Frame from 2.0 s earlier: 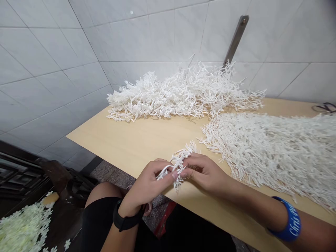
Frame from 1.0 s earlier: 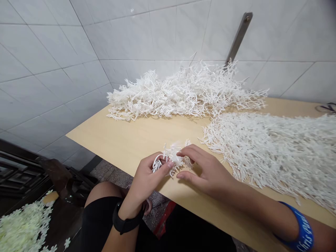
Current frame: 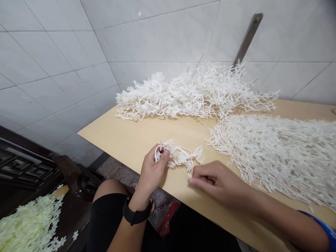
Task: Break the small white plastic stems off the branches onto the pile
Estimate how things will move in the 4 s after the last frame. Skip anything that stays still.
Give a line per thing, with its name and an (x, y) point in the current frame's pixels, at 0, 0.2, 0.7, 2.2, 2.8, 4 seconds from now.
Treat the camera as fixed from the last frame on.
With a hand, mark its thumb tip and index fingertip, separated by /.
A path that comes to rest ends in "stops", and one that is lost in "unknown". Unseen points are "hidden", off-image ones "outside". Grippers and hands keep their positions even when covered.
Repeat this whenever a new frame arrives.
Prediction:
white plastic branch: (177, 155) (174, 152) (176, 153) (181, 159) (182, 164) (184, 169)
left hand: (166, 149)/(165, 157) (166, 150)/(167, 159) (170, 153)/(168, 165) (171, 154)/(170, 164) (179, 159)/(175, 169) (180, 162)/(181, 166)
right hand: (189, 178)/(207, 189) (206, 143)/(224, 155) (208, 142)/(219, 157) (217, 141)/(209, 133) (186, 176)/(191, 185) (185, 170)/(194, 177)

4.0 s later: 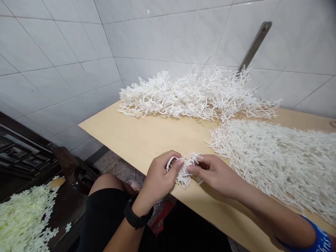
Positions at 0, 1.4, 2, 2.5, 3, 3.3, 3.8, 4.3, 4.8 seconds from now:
white plastic branch: (185, 168) (182, 177) (186, 176) (189, 183) (188, 170) (190, 179) (192, 195) (192, 182) (191, 180)
left hand: (181, 161)/(181, 165) (168, 158)/(166, 162) (178, 157)/(175, 164) (184, 166)/(182, 175) (171, 153)/(165, 169) (175, 158)/(169, 174) (182, 168)/(173, 183) (174, 155)/(175, 169) (178, 158)/(176, 168)
right hand: (186, 169)/(193, 177) (202, 155)/(189, 154) (190, 161)/(190, 167) (181, 176)/(191, 185) (195, 161)/(203, 171) (215, 143)/(211, 141) (183, 177)/(198, 193) (197, 160)/(199, 174) (220, 146)/(216, 147)

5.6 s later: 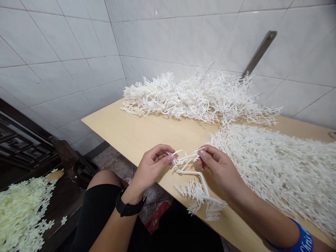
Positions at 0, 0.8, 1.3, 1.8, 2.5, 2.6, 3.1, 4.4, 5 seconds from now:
white plastic branch: (195, 182) (194, 184) (194, 182) (202, 185) (194, 182) (191, 180) (210, 178) (210, 189) (229, 191)
left hand: (176, 156)/(174, 153) (180, 163)/(182, 156) (178, 164)/(185, 161) (180, 160)/(181, 164) (163, 149)/(166, 156) (155, 146)/(157, 151) (179, 153)/(178, 159) (175, 154)/(174, 164) (191, 146)/(198, 142)
right hand: (198, 151)/(200, 161) (187, 159)/(189, 159) (178, 173)/(174, 167) (189, 157)/(185, 166) (186, 171)/(205, 188) (188, 173)/(207, 191) (195, 159)/(201, 134) (190, 169)/(202, 188) (209, 150)/(205, 166)

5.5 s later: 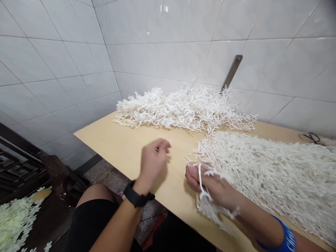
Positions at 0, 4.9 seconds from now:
white plastic branch: (210, 196) (197, 190)
right hand: (189, 169)/(198, 192) (189, 160)/(183, 174)

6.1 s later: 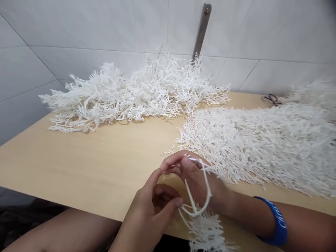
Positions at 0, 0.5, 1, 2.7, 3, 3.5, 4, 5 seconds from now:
white plastic branch: (201, 207) (181, 192) (152, 182) (166, 196) (150, 180) (159, 189) (126, 180) (106, 152)
small white plastic sprig: hidden hidden hidden hidden hidden hidden (164, 219) (156, 235)
left hand: (183, 195)/(174, 167) (168, 189)/(172, 190) (141, 173)/(146, 173) (147, 182)/(152, 177) (139, 178)/(142, 183) (152, 195)/(155, 191) (128, 180)/(131, 195) unknown
right hand: (183, 157)/(168, 165) (179, 155)/(164, 148) (157, 195)/(151, 194) unknown

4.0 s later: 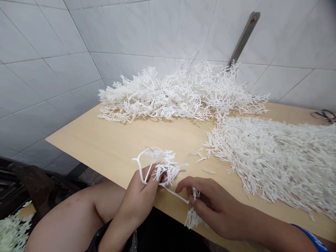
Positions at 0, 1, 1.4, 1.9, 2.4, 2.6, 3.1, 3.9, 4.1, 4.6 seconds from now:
white plastic branch: (160, 168) (144, 141) (139, 132) (142, 132) stops
small white plastic sprig: (193, 211) (187, 223) (186, 184) (191, 184) (191, 185) (191, 191) (190, 183) (193, 195) (194, 209) (192, 184)
right hand: (192, 201)/(179, 197) (191, 208)/(193, 222) (189, 184)/(178, 172) (190, 177)/(188, 180) (189, 177)/(188, 187) (184, 183)/(198, 196) (191, 176)/(198, 189) (187, 186)/(196, 200) (188, 197)/(202, 211) (186, 182)/(189, 190)

